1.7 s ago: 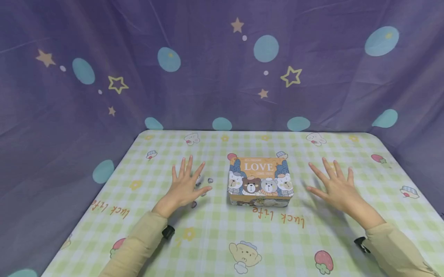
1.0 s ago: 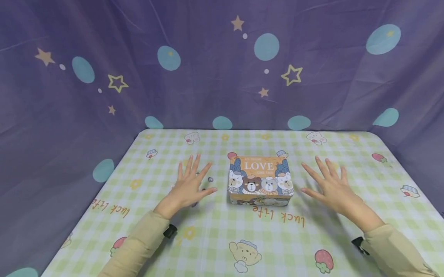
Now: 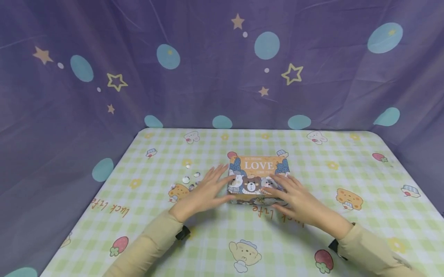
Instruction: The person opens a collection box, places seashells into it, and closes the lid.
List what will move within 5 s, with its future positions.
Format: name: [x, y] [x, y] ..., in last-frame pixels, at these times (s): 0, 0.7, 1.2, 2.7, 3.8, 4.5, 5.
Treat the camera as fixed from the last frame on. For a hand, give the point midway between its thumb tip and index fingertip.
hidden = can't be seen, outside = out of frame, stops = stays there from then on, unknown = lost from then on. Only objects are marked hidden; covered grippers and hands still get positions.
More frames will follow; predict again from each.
bear-print tin box with hinged lid: [260, 178] [260, 178] [260, 178] [260, 178] [261, 176] [260, 171] [260, 166]
right hand: [262, 198] [255, 203] [254, 203] [256, 198] [256, 169] [273, 143] [280, 131]

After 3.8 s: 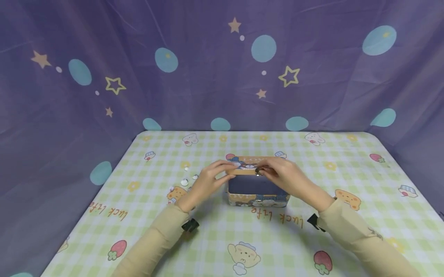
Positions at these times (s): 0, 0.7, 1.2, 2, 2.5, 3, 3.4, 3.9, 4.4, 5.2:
bear-print tin box with hinged lid: [259, 178] [258, 172] [258, 168] [258, 163] [257, 165] [257, 167] [257, 170] stops
left hand: [231, 173] [229, 143] [226, 132] [224, 131] [225, 133] [226, 137] [226, 140] [225, 142] [223, 144] [217, 161]
right hand: [254, 170] [271, 145] [278, 132] [279, 129] [277, 132] [276, 137] [276, 140] [276, 142] [280, 146] [280, 165]

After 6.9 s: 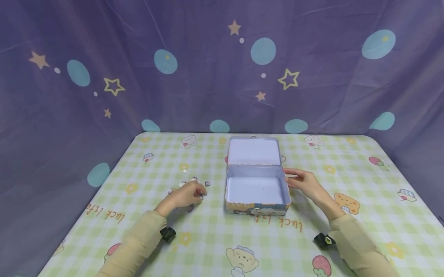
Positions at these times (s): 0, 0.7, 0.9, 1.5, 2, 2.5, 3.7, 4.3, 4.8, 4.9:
small gray-purple seashell: [201, 196] [203, 196] [206, 191] [219, 176] [231, 167] [244, 167] [260, 180] stops
left hand: [200, 197] [200, 195] [201, 190] [216, 173] [228, 165] [242, 164] [258, 170] [248, 170] [229, 169] [226, 168]

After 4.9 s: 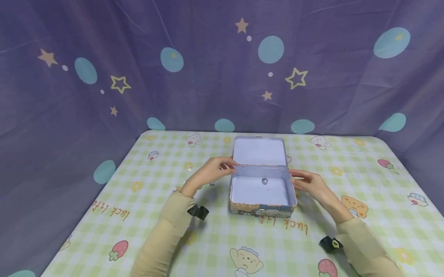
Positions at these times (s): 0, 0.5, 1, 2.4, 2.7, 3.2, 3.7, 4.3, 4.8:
small dark gray seashell: [212, 183] [212, 183] [212, 183] [212, 182] [212, 182] [213, 183] [214, 177] [221, 168] [231, 164]
left hand: [231, 168] [217, 172] [213, 177] [209, 183] [209, 183] [210, 182] [211, 175] [218, 166] [228, 162]

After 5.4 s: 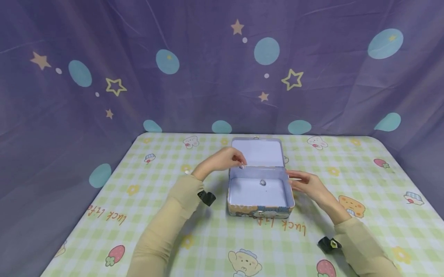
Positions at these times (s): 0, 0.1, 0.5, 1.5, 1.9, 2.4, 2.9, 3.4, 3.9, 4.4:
small dark gray seashell: [241, 166] [243, 167] [245, 171] [244, 180] stops
left hand: [239, 165] [240, 166] [243, 169] [246, 172] [239, 173] [226, 178] [214, 186] [203, 196] [194, 202] [189, 207]

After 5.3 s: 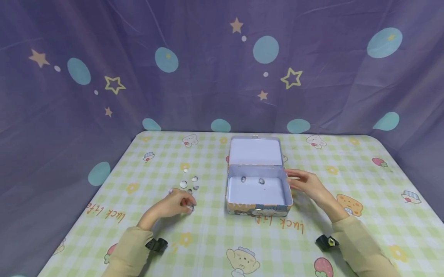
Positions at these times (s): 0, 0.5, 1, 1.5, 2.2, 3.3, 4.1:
small gray and white seashell: [191, 208] [191, 209] [191, 210] [198, 202] [213, 181] [235, 176] [241, 180]
left hand: [188, 208] [189, 209] [189, 210] [195, 200] [210, 180] [232, 174] [238, 178]

